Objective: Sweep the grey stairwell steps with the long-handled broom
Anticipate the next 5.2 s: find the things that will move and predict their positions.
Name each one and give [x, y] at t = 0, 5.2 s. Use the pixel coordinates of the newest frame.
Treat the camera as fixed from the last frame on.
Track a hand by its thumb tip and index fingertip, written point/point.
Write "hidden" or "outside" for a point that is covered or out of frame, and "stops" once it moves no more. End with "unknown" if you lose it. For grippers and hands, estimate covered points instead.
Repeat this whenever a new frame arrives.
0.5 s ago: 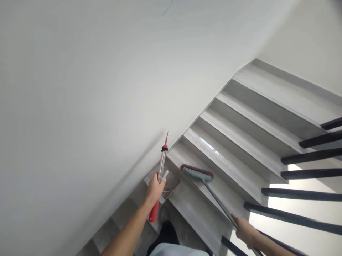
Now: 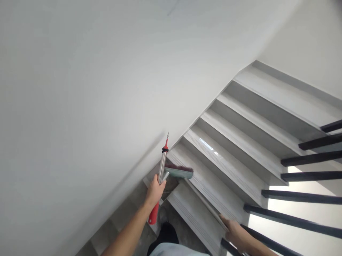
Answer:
long-handled broom with green head and grip: [207, 203] [223, 192]
left hand: [163, 180]/[161, 179] [164, 177]/[165, 171]
right hand: [235, 236]/[223, 215] [207, 179]/[204, 179]

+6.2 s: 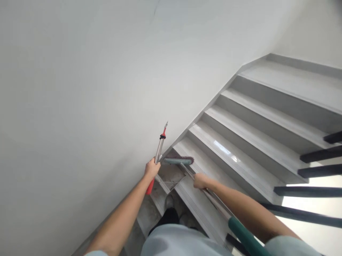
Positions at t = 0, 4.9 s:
long-handled broom with green head and grip: [212, 198] [186, 202]
metal squeegee with red handle: [158, 156] [133, 178]
left hand: [157, 162]/[158, 160] [134, 183]/[136, 178]
right hand: [197, 184]/[194, 183] [174, 193]/[172, 189]

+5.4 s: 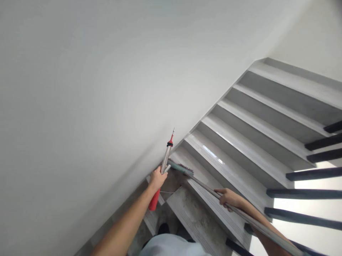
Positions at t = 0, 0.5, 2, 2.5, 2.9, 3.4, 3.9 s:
long-handled broom with green head and grip: [223, 203] [217, 220] [221, 206] [211, 205] [217, 209] [219, 193] [217, 191]

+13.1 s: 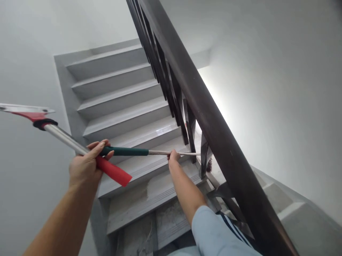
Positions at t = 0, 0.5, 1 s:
long-handled broom with green head and grip: [158, 152] [161, 148] [169, 154]
metal squeegee with red handle: [64, 138] [85, 127] [107, 129]
left hand: [106, 142]/[102, 143] [117, 133]/[114, 133] [131, 136]/[127, 136]
right hand: [171, 151]/[172, 152] [175, 149]/[175, 149] [181, 156]/[180, 155]

